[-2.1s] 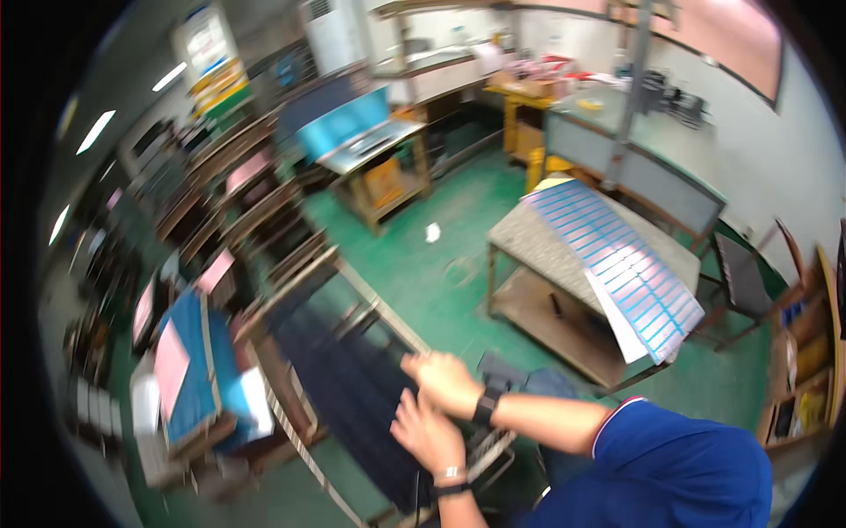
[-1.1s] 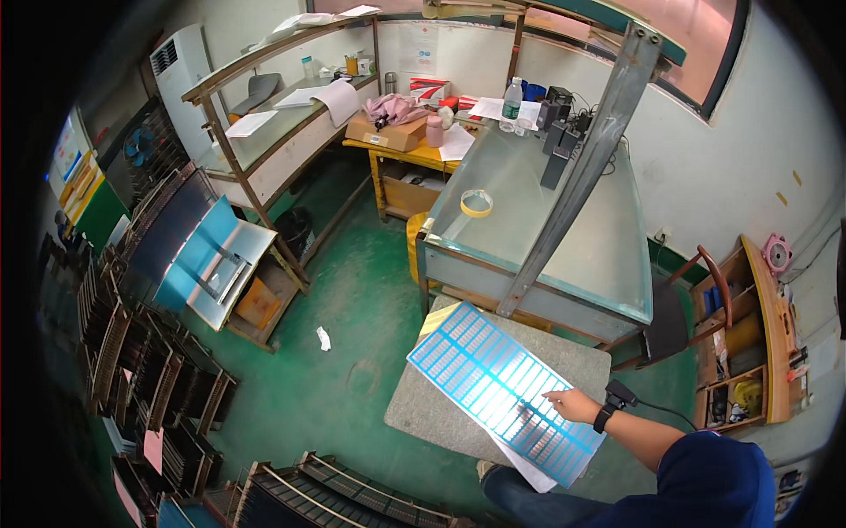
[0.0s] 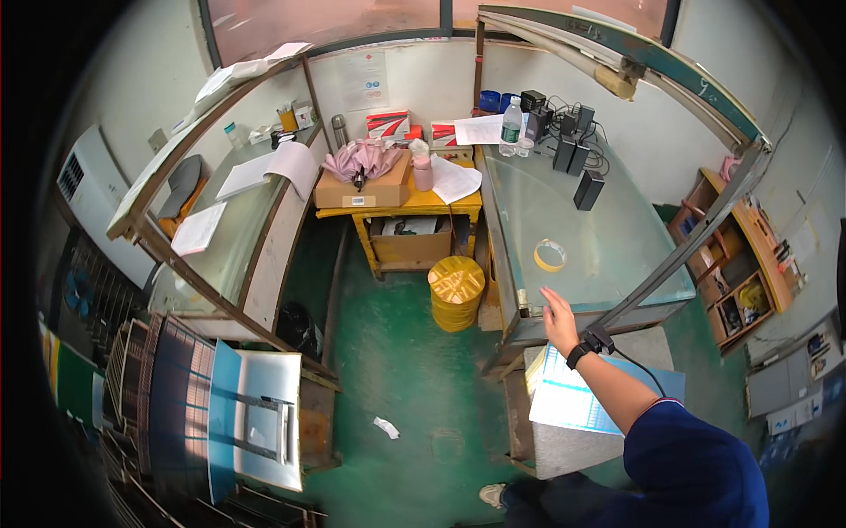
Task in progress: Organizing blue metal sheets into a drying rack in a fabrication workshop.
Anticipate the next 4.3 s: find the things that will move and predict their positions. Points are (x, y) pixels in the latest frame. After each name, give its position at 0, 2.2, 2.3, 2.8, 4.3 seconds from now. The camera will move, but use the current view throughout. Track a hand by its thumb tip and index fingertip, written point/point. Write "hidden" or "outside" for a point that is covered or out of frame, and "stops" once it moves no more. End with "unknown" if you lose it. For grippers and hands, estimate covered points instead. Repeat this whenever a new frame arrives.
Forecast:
dark gray power bank with white label: (535, 125) (535, 123) (534, 123) (523, 116) (506, 131)
left hand: outside (386, 245)/(391, 250) (387, 242)/(392, 247) (427, 197)/(433, 200) (504, 134)/(504, 140)
right hand: (546, 309)/(542, 291) (542, 132)/(552, 125) (540, 132)/(549, 123) (535, 119)/(541, 118) (591, 131)/(594, 129)

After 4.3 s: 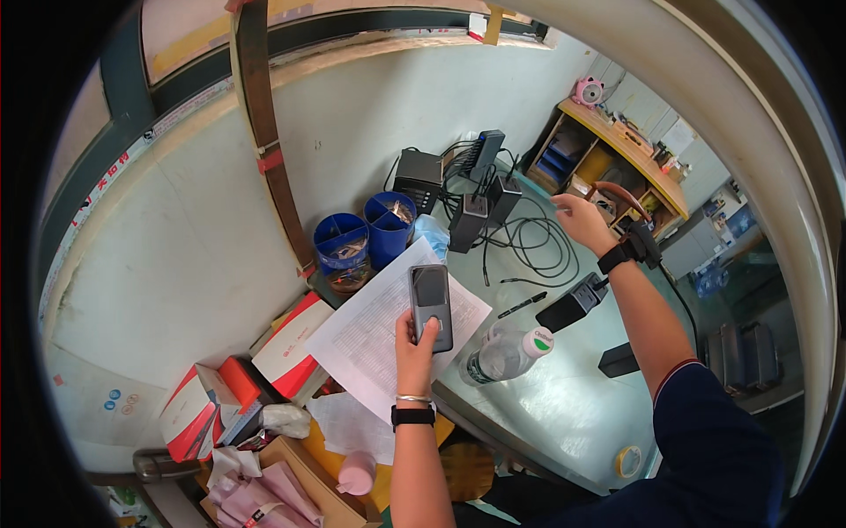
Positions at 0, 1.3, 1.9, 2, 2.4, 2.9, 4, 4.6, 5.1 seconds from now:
dark gray power bank with white label: (431, 308) (431, 307) (432, 309) (431, 310) (433, 309) (432, 308) (439, 310) (445, 312) (448, 317)
black power bank: (501, 201) (517, 214) (545, 237) stops
black charging cable: hidden hidden hidden hidden (498, 197) (497, 175) (482, 272) (488, 258) (466, 268)
left hand: (435, 321)/(421, 311) (437, 321)/(428, 312) (436, 328)/(422, 313) (436, 328)/(423, 313) (438, 328)/(425, 314) (438, 328)/(424, 313) (446, 336)/(426, 314) (449, 341)/(428, 310) (452, 347)/(431, 312)
right hand: (562, 213)/(556, 200) (527, 204)/(546, 161) (541, 191)/(548, 164) (530, 198)/(531, 187) (507, 209)/(499, 208) (506, 182)/(514, 182) (492, 283)/(483, 273) (503, 272)/(491, 268) (478, 282)/(482, 274)

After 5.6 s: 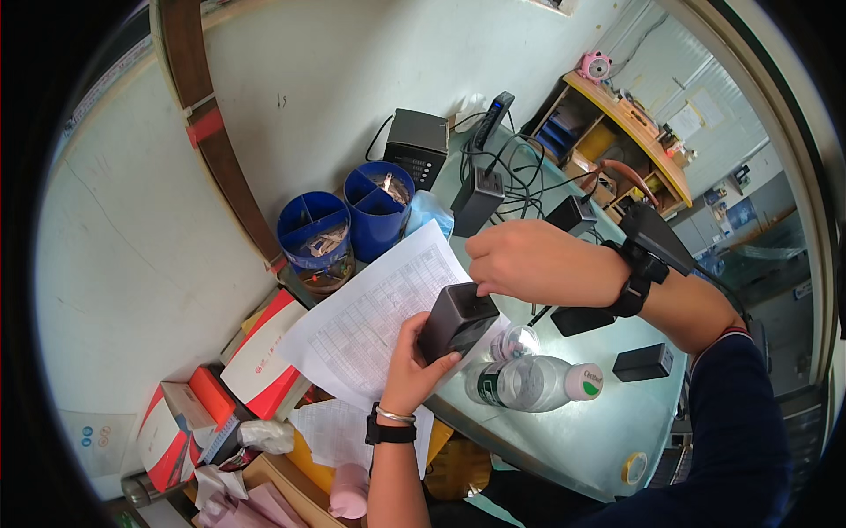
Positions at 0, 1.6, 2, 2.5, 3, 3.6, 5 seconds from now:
dark gray power bank with white label: (456, 325) (477, 262) stops
black charging cable: (481, 282) (523, 225) stops
left hand: (459, 359)/(433, 314) (435, 333)/(423, 302) (433, 331)/(429, 304) (473, 474)/(468, 447) outside outside/(522, 526) outside/(498, 527)
right hand: (488, 297)/(501, 277) (487, 283)/(489, 247) (508, 295)/(511, 246) (576, 372)/(572, 338) (567, 478)/(563, 455) (564, 477)/(565, 462) (573, 478)/(567, 464)

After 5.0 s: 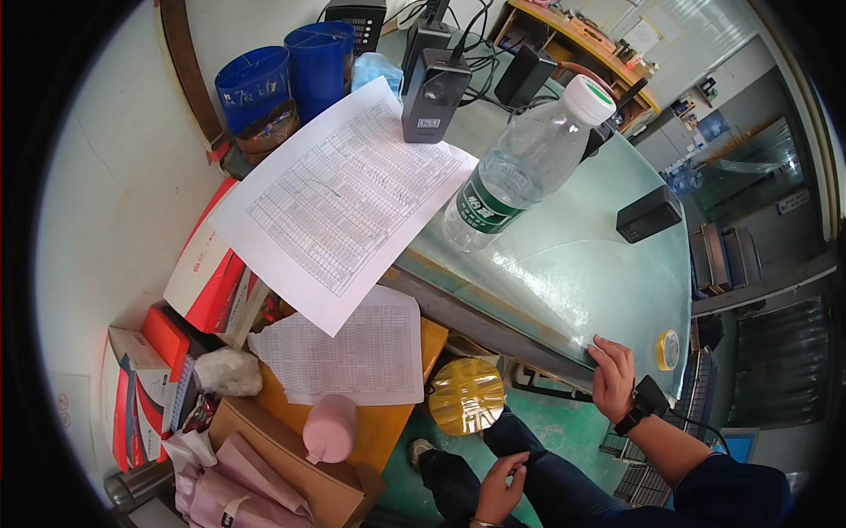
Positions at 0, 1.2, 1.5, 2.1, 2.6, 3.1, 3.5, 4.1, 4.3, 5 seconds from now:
left hand: (524, 467)/(527, 454) (572, 518)/(575, 506) (600, 524)/(604, 513) (582, 493)/(578, 493) (647, 452)/(642, 451) (675, 424)/(670, 424) (684, 372)/(675, 372) (712, 341)/(708, 345) (719, 350)/(715, 353) (706, 373)/(705, 382)
right hand: (604, 368)/(593, 348) (609, 395)/(607, 377) (592, 479)/(582, 471) (581, 514)/(580, 509) (604, 501)/(601, 498) (632, 497)/(631, 494) (640, 472)/(639, 470) (684, 401)/(679, 401) (680, 395)/(672, 399) (688, 402)/(687, 397)

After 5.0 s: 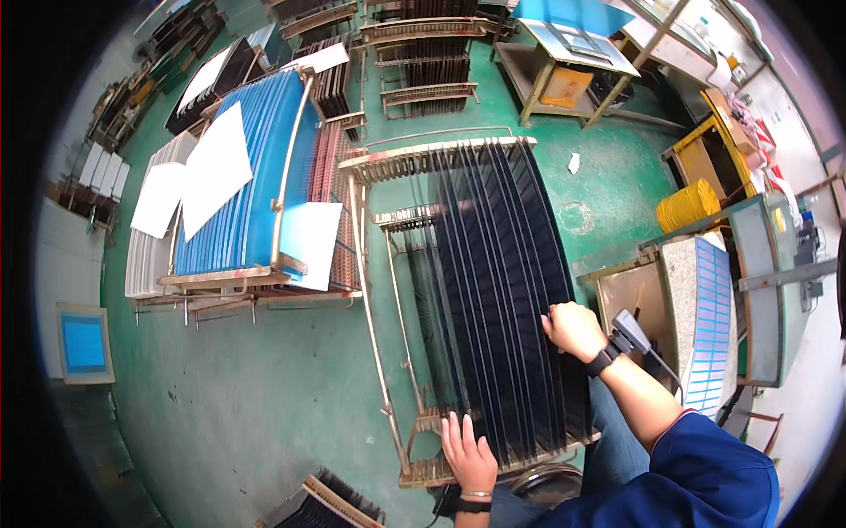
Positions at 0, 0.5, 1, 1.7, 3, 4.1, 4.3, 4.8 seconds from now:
blue patterned metal sheet: (549, 290) (563, 321) (680, 410) (620, 447) (633, 467) (697, 404) (722, 448) (656, 394)
left hand: (484, 437)/(467, 417) (482, 454)/(468, 437) (541, 512)/(543, 493) outside/(400, 514) outside/(399, 518) (544, 496)/(556, 492) (565, 479)/(572, 468) (533, 408)/(532, 403)
right hand: (543, 319)/(557, 325) (581, 285)/(585, 288) (767, 386)/(756, 371) (741, 402)/(738, 392) (743, 373)/(744, 363) (698, 477)/(699, 453) (733, 467)/(740, 442) (669, 404)/(672, 387)

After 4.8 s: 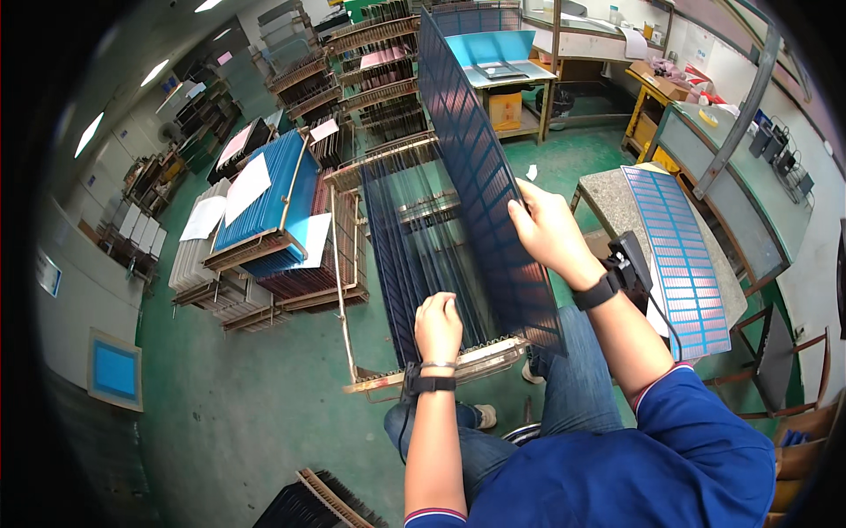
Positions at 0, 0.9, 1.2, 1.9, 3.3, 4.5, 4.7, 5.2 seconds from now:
blue patterned metal sheet: (485, 191) (466, 210) (471, 244) hidden hidden hidden hidden hidden
blue patterned metal sheet: hidden hidden hidden (495, 252) (548, 273) (498, 351) (495, 343) (470, 324)
left hand: (451, 299)/(452, 298) (468, 290)/(461, 287) (474, 295)/(462, 294) (457, 275)/(446, 259) (346, 424)/(353, 424) (350, 432)/(330, 409) (357, 423)/(363, 401) (343, 428)/(342, 408)
right hand: (513, 202)/(509, 190) (478, 193)/(479, 194) (464, 233)/(467, 232) (527, 279)/(514, 266) (713, 251)/(697, 216) (671, 224)/(659, 208) (661, 228)/(648, 215) (644, 234)/(632, 223)

